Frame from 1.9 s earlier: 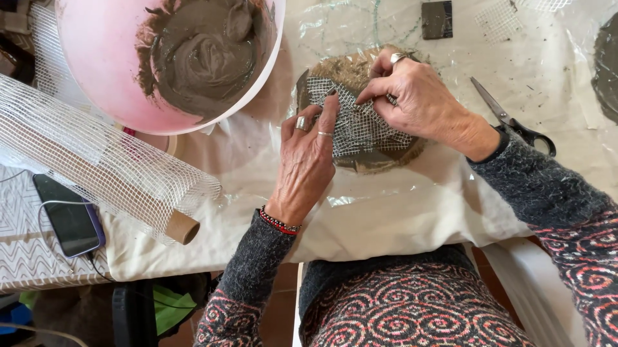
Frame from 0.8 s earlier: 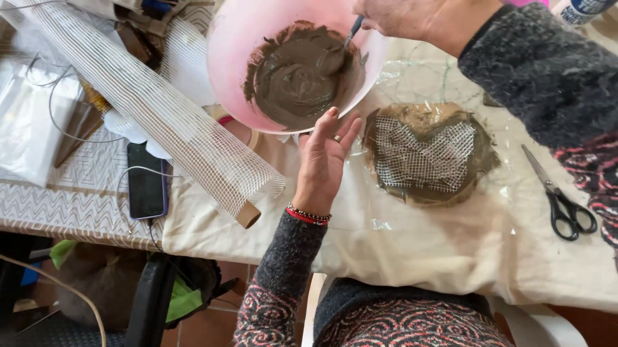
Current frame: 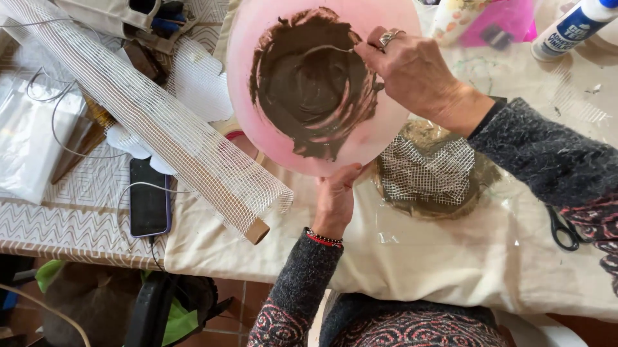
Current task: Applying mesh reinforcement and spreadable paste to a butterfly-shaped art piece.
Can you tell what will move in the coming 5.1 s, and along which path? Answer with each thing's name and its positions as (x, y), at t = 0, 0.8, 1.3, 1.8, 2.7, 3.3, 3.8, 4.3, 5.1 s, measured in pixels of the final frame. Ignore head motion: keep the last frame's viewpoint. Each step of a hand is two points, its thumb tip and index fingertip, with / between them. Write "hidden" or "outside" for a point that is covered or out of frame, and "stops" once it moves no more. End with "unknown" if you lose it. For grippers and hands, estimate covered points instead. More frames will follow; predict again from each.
pink plastic bowl of paste: (323, 79) (346, 74) (340, 73) (323, 86) (286, 87) (287, 98) stops
metal spoon with dark handle: (350, 51) (369, 73) (389, 87) (347, 146) (415, 138) (475, 180) (477, 184) (475, 186) (486, 186)
left hand: (354, 169)/(340, 150) (361, 173)/(353, 151) (358, 171)/(346, 146) (357, 165)/(350, 153) (342, 170)/(311, 145) (322, 167)/(301, 147) (314, 159)/(293, 141) (315, 160)/(298, 141) (317, 158)/(300, 140)
right hand: (380, 57)/(366, 48) (409, 80)/(389, 72) (423, 101)/(405, 85) (371, 164)/(365, 147) (452, 156)/(437, 142) (505, 197)/(496, 179) (506, 199)/(498, 183) (505, 202)/(497, 185) (512, 203)/(509, 187)

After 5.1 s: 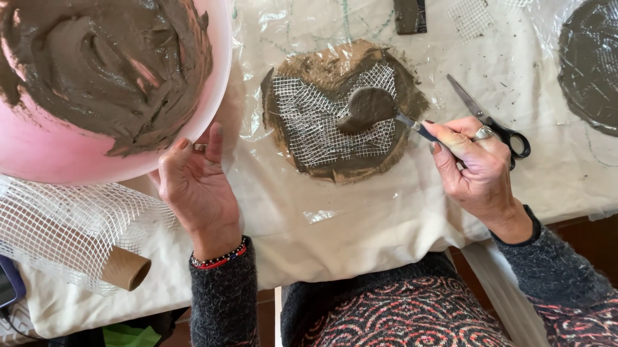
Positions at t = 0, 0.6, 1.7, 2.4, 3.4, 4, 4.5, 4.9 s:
metal spoon with dark handle: (408, 120) (411, 114) (423, 106) (429, 102) (439, 90) (427, 103) (403, 126) (392, 135)
left hand: (182, 147)/(152, 124) (183, 148)/(157, 128) (185, 151)/(169, 135) (188, 151)/(168, 133) (190, 153)/(171, 135) (188, 152)/(177, 138) (187, 150)/(173, 134) (186, 149)/(168, 131)
right hand: (435, 141)/(430, 124) (438, 137)/(435, 121) (443, 131)/(442, 118) (451, 126)/(449, 113) (460, 117)/(459, 104) (453, 133)/(450, 119) (429, 146)/(423, 133) (414, 155)/(408, 138)

